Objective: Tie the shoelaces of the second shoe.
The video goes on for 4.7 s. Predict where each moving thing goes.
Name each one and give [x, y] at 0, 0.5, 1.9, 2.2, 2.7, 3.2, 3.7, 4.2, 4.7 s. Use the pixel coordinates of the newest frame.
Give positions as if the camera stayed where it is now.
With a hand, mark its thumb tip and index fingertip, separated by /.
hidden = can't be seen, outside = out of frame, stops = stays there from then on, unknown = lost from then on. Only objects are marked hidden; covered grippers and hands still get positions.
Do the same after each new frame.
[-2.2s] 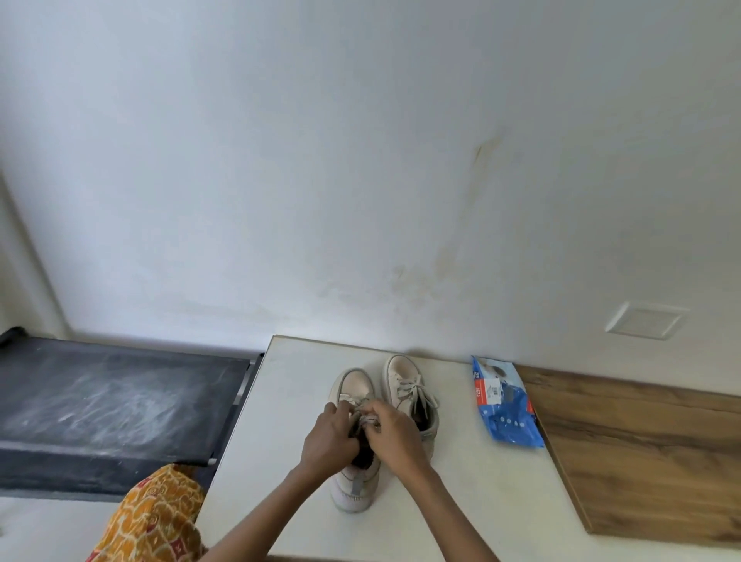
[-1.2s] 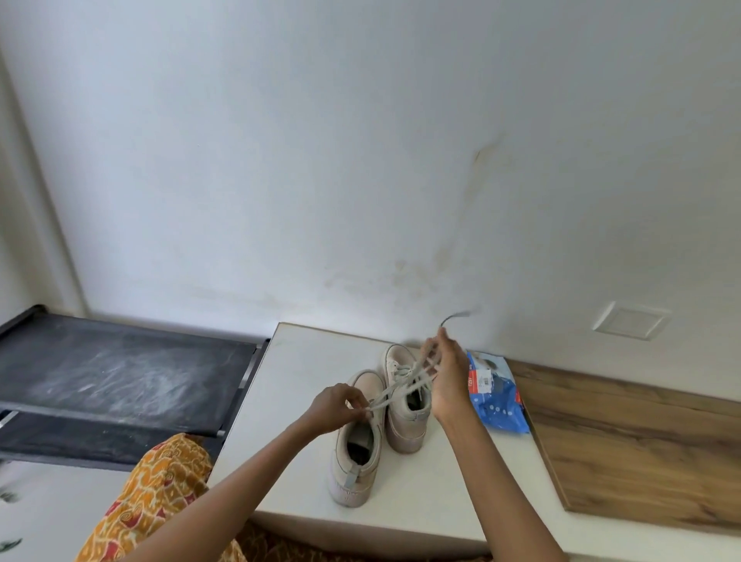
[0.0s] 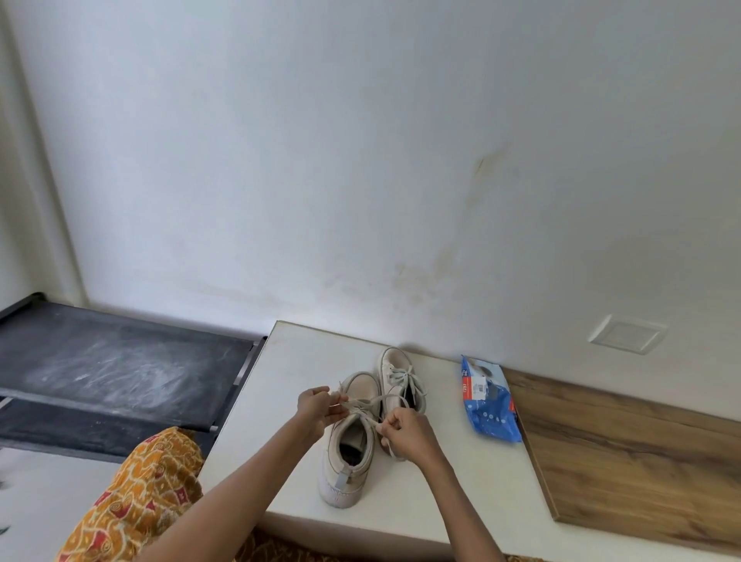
left hand: [336, 401]/[329, 390] [333, 380]/[337, 376] [380, 297]/[400, 292] [360, 294]/[374, 284] [386, 300]/[403, 300] [363, 348]/[382, 352] [331, 331]/[331, 334] [321, 383]/[327, 374] [357, 420]/[358, 410]
right hand: [377, 426]/[384, 435] [375, 415]/[381, 428] [407, 298]/[422, 301] [379, 330]/[365, 343] [358, 328]/[351, 336] [381, 348]/[386, 347] [418, 381]/[417, 385] [425, 448]/[424, 441] [367, 431]/[372, 430]

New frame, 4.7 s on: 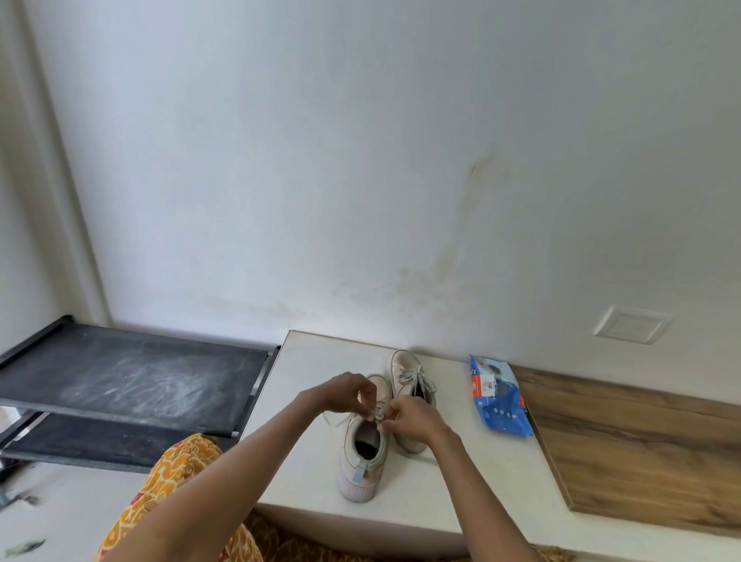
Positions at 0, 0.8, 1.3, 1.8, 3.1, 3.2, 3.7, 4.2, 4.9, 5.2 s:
left hand: [370, 418]/[370, 408] [360, 407]/[373, 412] [376, 403]/[371, 410] stops
right hand: [380, 427]/[384, 426] [404, 411]/[403, 415] [435, 362]/[434, 378] [391, 400]/[396, 407] [383, 413]/[377, 413] [385, 412]/[382, 413] [384, 399]/[381, 397] [378, 410]/[374, 403] [393, 421]/[387, 412] [383, 415]/[384, 416]

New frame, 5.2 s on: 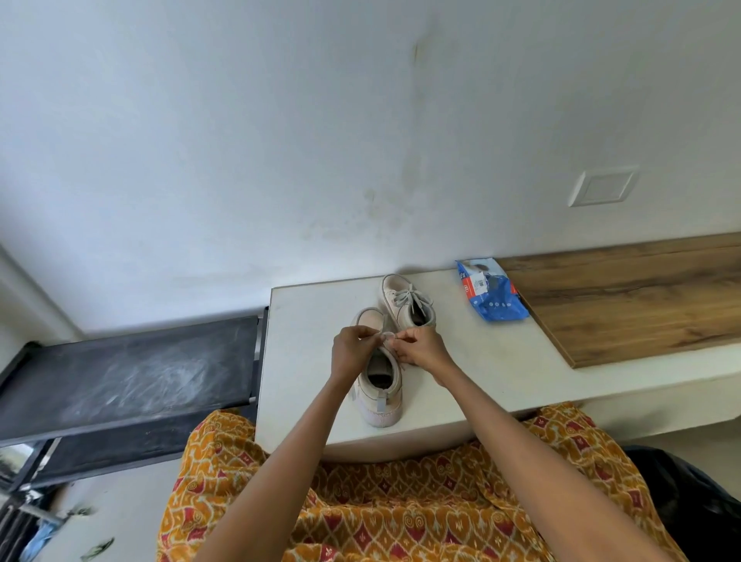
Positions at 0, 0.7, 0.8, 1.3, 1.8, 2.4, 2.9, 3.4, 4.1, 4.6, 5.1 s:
left hand: [381, 334]/[380, 335] [379, 338]/[384, 337] [380, 338]/[384, 337] [380, 336]/[380, 339] [380, 337]/[380, 341] [386, 340]/[379, 346] [337, 296]/[347, 318] [361, 336]/[368, 341] [376, 341]/[370, 343] [369, 338]/[372, 344] [374, 345]/[365, 323]
right hand: [388, 341]/[390, 341] [392, 345]/[386, 332] [389, 348]/[386, 339] [393, 345]/[398, 320] [371, 343]/[371, 326] [390, 343]/[376, 335] [381, 343]/[378, 343] stops

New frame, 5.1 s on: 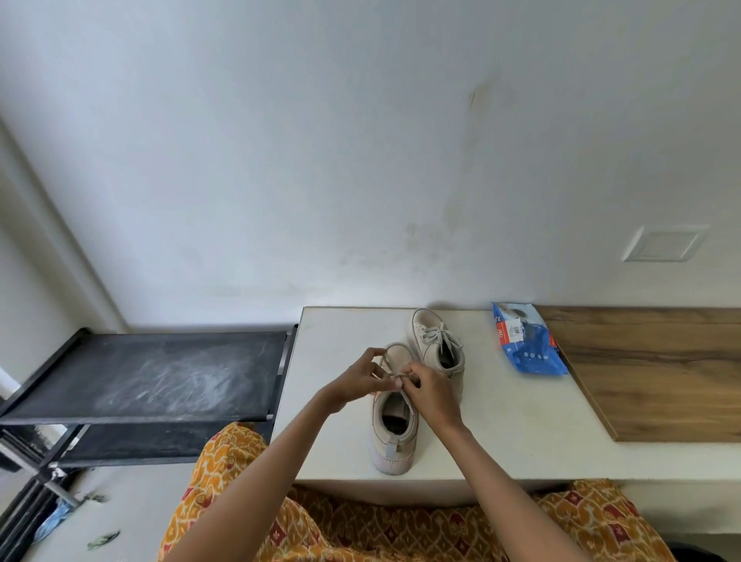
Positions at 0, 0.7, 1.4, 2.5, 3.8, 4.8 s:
left hand: [398, 382]/[391, 357] [383, 354]/[387, 360] [391, 360]/[387, 358] [397, 377]/[394, 383] [391, 374]/[388, 383] [390, 381]/[383, 388]
right hand: [401, 378]/[403, 379] [400, 378]/[393, 371] [402, 376]/[392, 369] [407, 371]/[422, 394] [407, 373]/[419, 396] [404, 379]/[415, 394]

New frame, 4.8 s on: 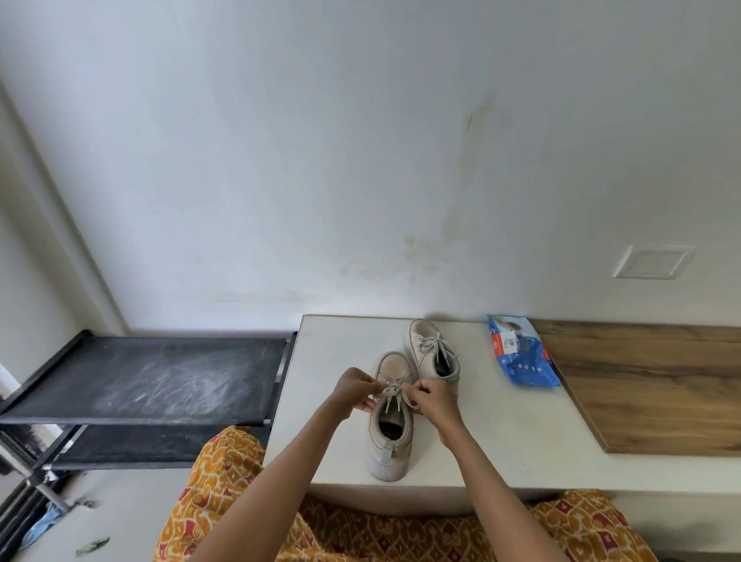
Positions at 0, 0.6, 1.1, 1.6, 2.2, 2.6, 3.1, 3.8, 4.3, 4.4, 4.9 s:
beige lace-up sneaker: [391, 418] [392, 418] [385, 399] [385, 397] stops
left hand: [387, 387]/[380, 394] [394, 388]/[386, 377] [387, 391]/[378, 395] [387, 390]/[381, 382] [374, 384]/[372, 391] [377, 381]/[376, 378] [384, 392]/[372, 365] [443, 360]/[439, 360] [428, 350]/[433, 345] [429, 349]/[429, 350] [440, 350]/[442, 340]
right hand: [400, 386]/[411, 401] [398, 407]/[409, 408] [394, 388]/[404, 388] [397, 381]/[413, 382] [399, 379]/[418, 381] [398, 382]/[411, 382] [395, 384]/[409, 383] [460, 357]/[458, 351] [446, 359]/[450, 341] [447, 359]/[452, 345] [450, 354]/[457, 346]

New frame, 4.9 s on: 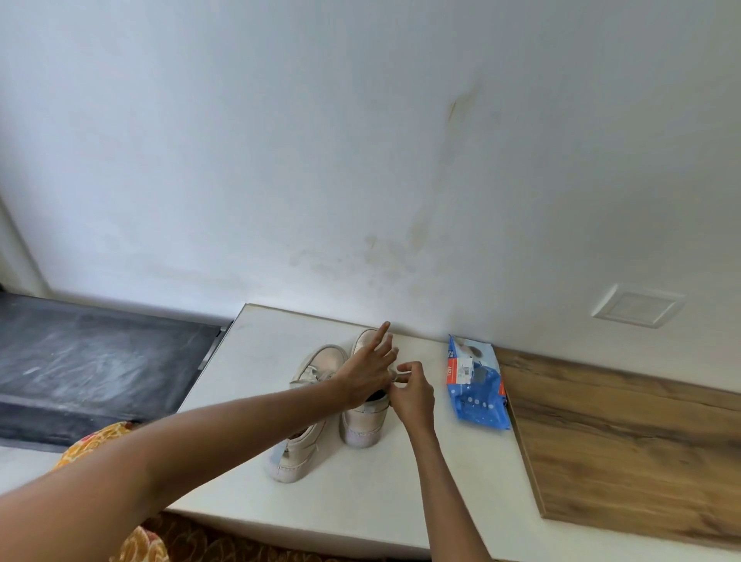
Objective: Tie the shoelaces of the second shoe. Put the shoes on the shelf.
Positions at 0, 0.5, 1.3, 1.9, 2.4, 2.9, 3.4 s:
beige lace-up sneaker: [306, 415] [306, 415] [306, 415] [302, 417] [303, 413] [231, 369] [44, 336]
beige lace-up sneaker: [368, 393] [367, 393] [368, 392] [362, 393] [355, 410] [285, 378] [109, 336]
left hand: [377, 372]/[383, 360] [362, 374]/[359, 377] [367, 383]/[360, 353] [317, 385]/[303, 362] [290, 460]/[286, 427] [208, 401]/[209, 392] [18, 368]/[16, 361]
right hand: [388, 378]/[399, 370] [383, 381]/[398, 373] [381, 387]/[394, 375] [342, 416]/[365, 403] [340, 440]/[356, 423] [276, 419]/[286, 409] [96, 358]/[111, 355]

